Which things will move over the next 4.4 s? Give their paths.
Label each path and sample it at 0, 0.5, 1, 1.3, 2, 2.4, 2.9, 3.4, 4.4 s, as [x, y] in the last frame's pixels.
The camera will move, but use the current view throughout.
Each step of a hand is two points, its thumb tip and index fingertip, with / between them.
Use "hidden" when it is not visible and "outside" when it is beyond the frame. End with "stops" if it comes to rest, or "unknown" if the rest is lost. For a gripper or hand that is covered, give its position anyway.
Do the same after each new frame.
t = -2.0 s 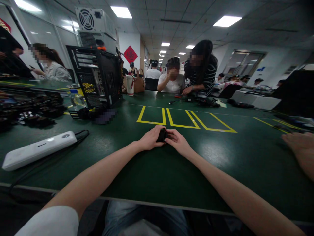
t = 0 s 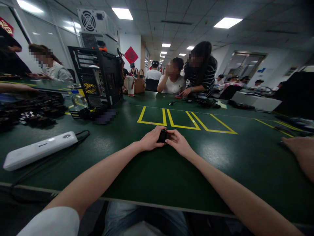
stack of black round plastic parts: [162, 136] [163, 135] [162, 136] [160, 134] [158, 127] [159, 126] [153, 143] [140, 183] [60, 169]
small black plastic part: hidden hidden hidden [168, 137] [172, 136] [172, 136] [164, 149] [153, 182] [214, 187]
left hand: [165, 145]/[167, 130] [165, 144]/[167, 129] [165, 144]/[167, 130] [163, 142]/[163, 128] [163, 133]/[160, 122] [164, 131]/[160, 122] [157, 152]/[159, 134] [137, 202]/[157, 185] [68, 168]/[75, 154]
right hand: [167, 141]/[167, 133] [167, 140]/[166, 131] [167, 141]/[166, 132] [167, 143]/[167, 134] [169, 139]/[170, 130] [170, 139]/[170, 130] [162, 156]/[161, 137] [141, 208]/[145, 160] [204, 184]/[203, 175]

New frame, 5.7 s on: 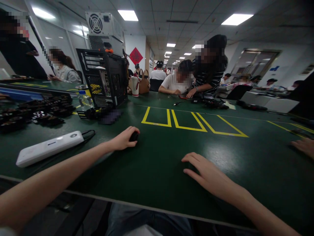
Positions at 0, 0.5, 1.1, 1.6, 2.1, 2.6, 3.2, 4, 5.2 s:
stack of black round plastic parts: [133, 136] [166, 127] [165, 127] [165, 131] [164, 132] [164, 132] [164, 132] [164, 132] [161, 134]
left hand: [136, 142]/[139, 134] [169, 132]/[170, 122] [168, 133]/[167, 122] [168, 138]/[171, 123] [168, 139]/[170, 125] [168, 139]/[170, 125] [167, 139]/[170, 125] [167, 139]/[169, 125] [165, 142]/[167, 127]
right hand: [188, 170]/[182, 163] [169, 126]/[168, 126] [169, 126]/[168, 126] [171, 131]/[170, 126] [170, 132]/[169, 127] [169, 134]/[169, 128] [169, 133]/[168, 128] [169, 134]/[169, 129] [166, 137]/[166, 131]

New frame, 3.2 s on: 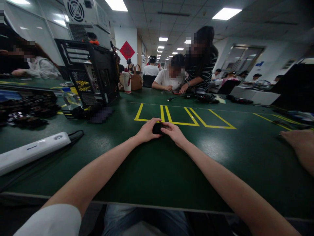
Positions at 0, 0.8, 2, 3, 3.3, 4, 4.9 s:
right hand: [162, 129]/[161, 124] [162, 130]/[162, 125] [159, 133]/[159, 127] stops

